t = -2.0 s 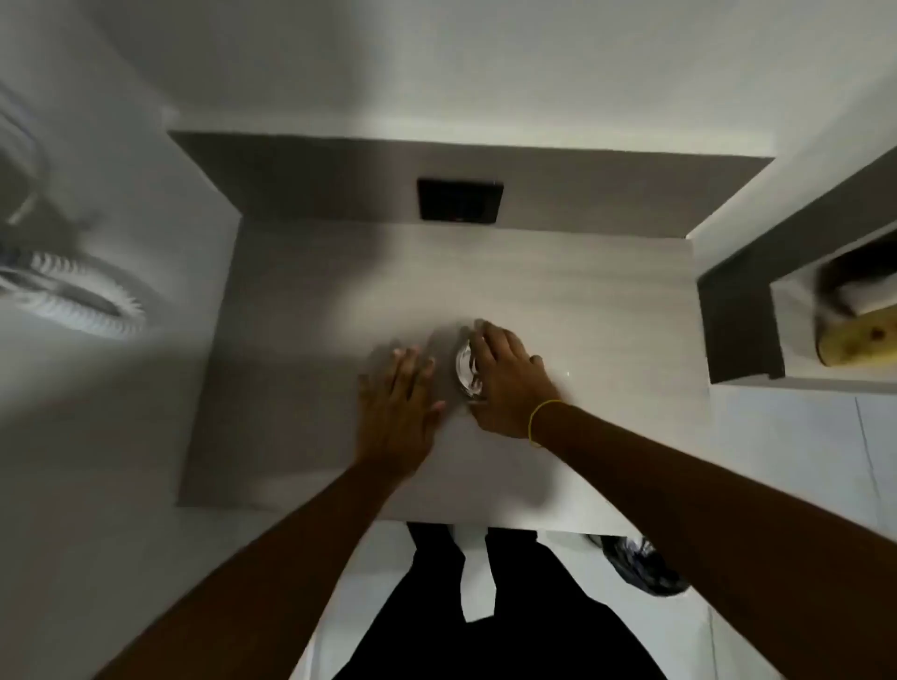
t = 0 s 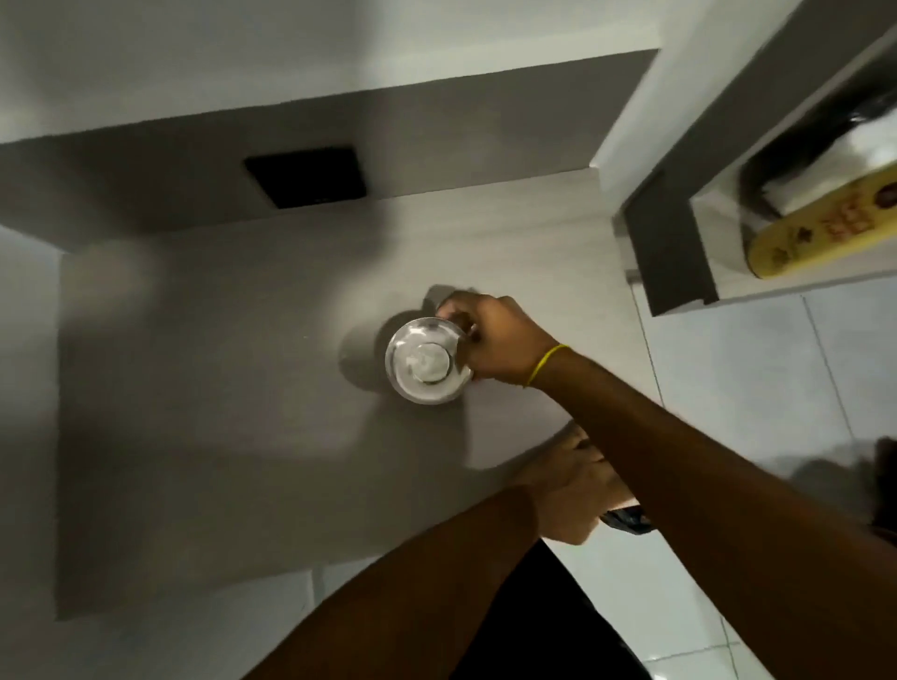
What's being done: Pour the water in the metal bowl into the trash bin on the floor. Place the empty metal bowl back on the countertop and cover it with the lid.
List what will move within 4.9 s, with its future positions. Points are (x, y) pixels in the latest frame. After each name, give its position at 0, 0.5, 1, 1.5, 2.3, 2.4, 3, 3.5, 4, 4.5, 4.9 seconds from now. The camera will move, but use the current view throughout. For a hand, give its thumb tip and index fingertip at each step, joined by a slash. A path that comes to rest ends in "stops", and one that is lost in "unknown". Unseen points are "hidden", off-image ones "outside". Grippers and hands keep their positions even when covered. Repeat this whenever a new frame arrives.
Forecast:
round metal lid with center hole: hidden (491, 339) (491, 339) (491, 339) (491, 339) (491, 339) (491, 339) (491, 339) (491, 339) (484, 336) (433, 337)
small metal bowl: (428, 360) (838, 504) (675, 487) (665, 490) (659, 484) (668, 493) (775, 502) (426, 352) (375, 347) stops
right hand: (464, 350)/(441, 328) (832, 524)/outside (686, 501)/(679, 456) (667, 498)/(669, 459) (656, 491)/(672, 462) (665, 498)/(689, 480) (767, 529)/(780, 510) (467, 357)/(465, 359) (415, 352)/(414, 350) (455, 374)/(463, 312) (397, 370)/(424, 288)

